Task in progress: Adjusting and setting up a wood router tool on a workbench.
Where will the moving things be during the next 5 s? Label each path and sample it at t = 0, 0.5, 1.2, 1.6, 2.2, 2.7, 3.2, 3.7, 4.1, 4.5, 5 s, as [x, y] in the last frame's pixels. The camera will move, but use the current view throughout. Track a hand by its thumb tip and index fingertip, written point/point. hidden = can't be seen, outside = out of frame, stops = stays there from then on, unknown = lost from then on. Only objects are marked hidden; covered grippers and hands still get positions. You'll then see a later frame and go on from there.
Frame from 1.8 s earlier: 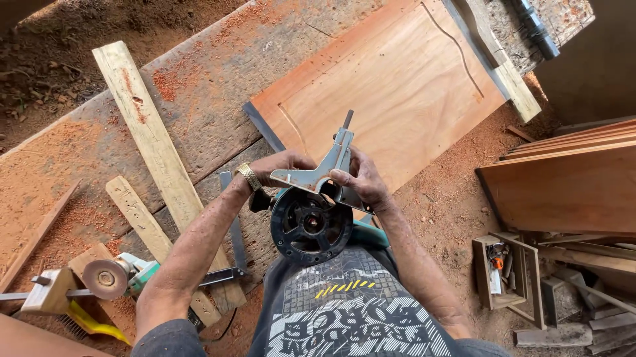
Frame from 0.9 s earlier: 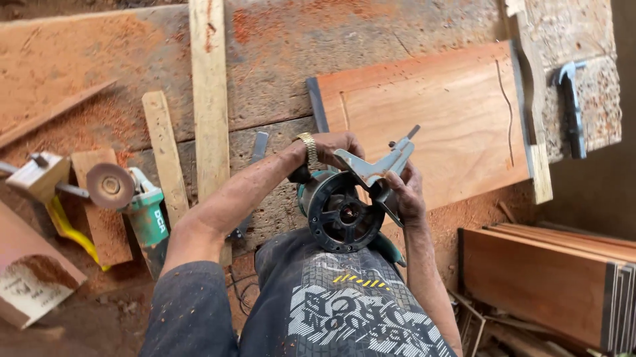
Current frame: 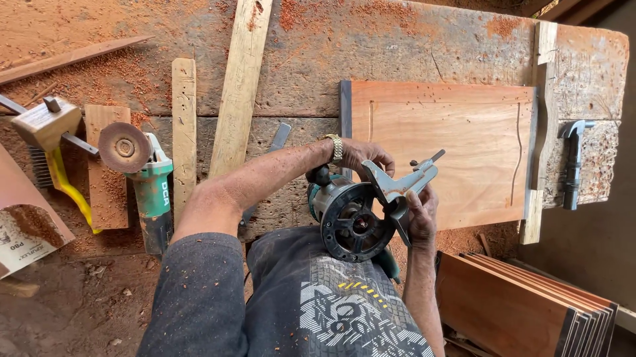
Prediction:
left hand: [376, 190]/[386, 184] [374, 187]/[383, 182] [385, 187]/[375, 186] [382, 184]/[386, 184] [371, 188]/[369, 183] [377, 192]/[385, 181] [378, 190]/[383, 183] stops

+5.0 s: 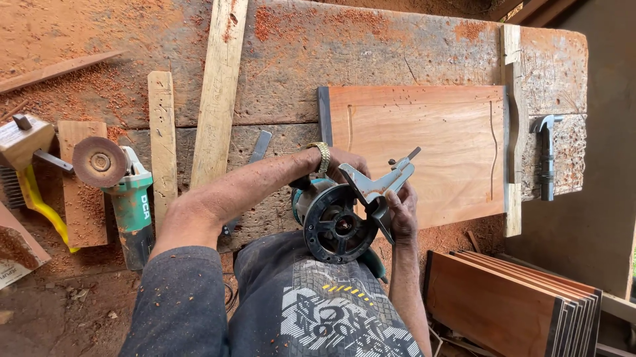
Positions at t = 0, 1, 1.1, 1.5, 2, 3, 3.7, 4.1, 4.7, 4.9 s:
left hand: [356, 200]/[363, 189] [361, 199]/[369, 189] [358, 201]/[368, 192] [357, 204]/[369, 191] [355, 199]/[362, 194] [356, 201]/[353, 190] [355, 200]/[349, 188] [355, 200]/[349, 187] [354, 200]/[351, 190] [353, 196]/[354, 185]

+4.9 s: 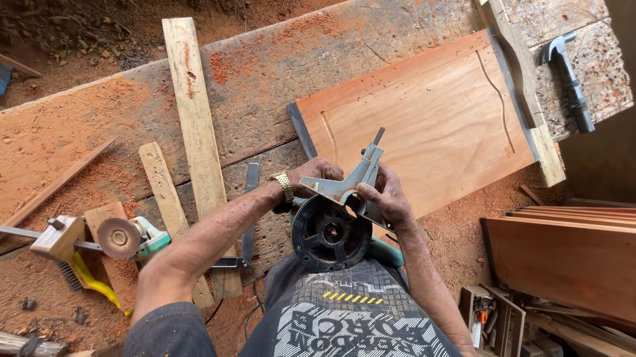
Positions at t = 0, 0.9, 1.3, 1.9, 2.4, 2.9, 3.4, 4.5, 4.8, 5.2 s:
teal wood router with metal edge guide: [335, 224] [330, 218] [319, 215] [319, 215] [319, 214] [318, 215] [318, 216] [325, 217] [323, 208] [298, 222]
steel try square with black handle: [248, 237] [250, 223] [232, 235] [291, 251] [294, 249] [299, 251] [298, 250] [340, 163] stops
left hand: [338, 201]/[339, 189] [250, 238]/[240, 224] [233, 244]/[219, 229] [290, 250]/[281, 237] [293, 248]/[286, 235] [296, 251]/[290, 238] [294, 251]/[289, 238] [360, 245]/[288, 199] [342, 223]/[280, 177] [293, 235]/[251, 178]
right hand: [360, 190]/[360, 160] [362, 174]/[360, 168] [356, 171]/[355, 166] [353, 169]/[352, 164] [353, 169]/[352, 164] [353, 169]/[352, 164] [353, 170]/[352, 164] [355, 176]/[353, 168] [332, 168]/[337, 158] [306, 192]/[297, 165]

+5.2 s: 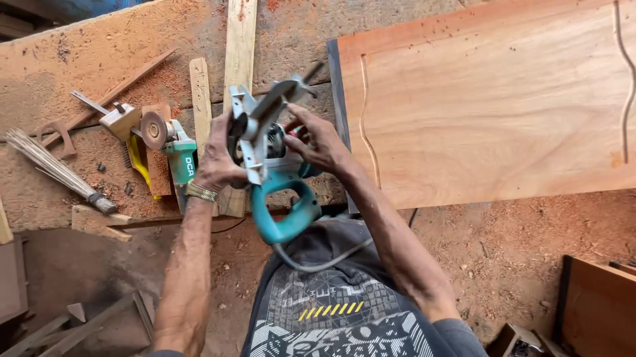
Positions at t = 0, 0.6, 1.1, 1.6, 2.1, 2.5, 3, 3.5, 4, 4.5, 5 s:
left hand: [265, 173]/[236, 106] [260, 172]/[239, 115] [260, 166]/[237, 118] [261, 174]/[242, 124] [259, 175]/[239, 125] [260, 173]/[239, 123] [264, 173]/[242, 118] [268, 172]/[244, 122] [268, 170]/[244, 116] [275, 173]/[247, 118] [274, 166]/[244, 111]
right hand: [289, 136]/[288, 107] [270, 133]/[266, 128] [268, 134]/[276, 124] [265, 142]/[269, 130] [271, 142]/[272, 131] [271, 141]/[271, 128] [275, 137]/[274, 129] [274, 134]/[276, 128] [279, 131]/[275, 124] [281, 129]/[278, 124] [288, 128]/[284, 121]

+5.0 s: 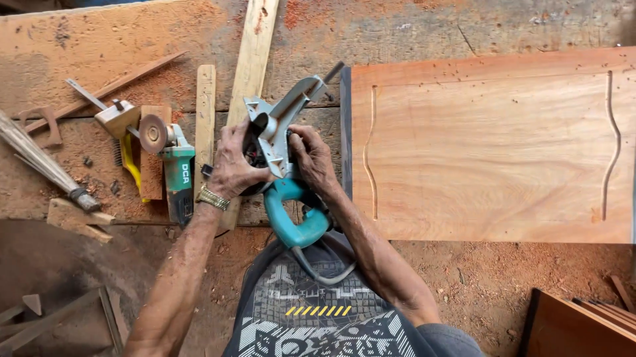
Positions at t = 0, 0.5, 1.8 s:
teal wood router with metal edge guide: [280, 169] [282, 172] [261, 161]
left hand: [274, 174]/[248, 115] [279, 180]/[249, 115] [243, 163]/[215, 124]
right hand: [293, 137]/[289, 129] [291, 136]/[287, 130] [265, 234]/[281, 203]

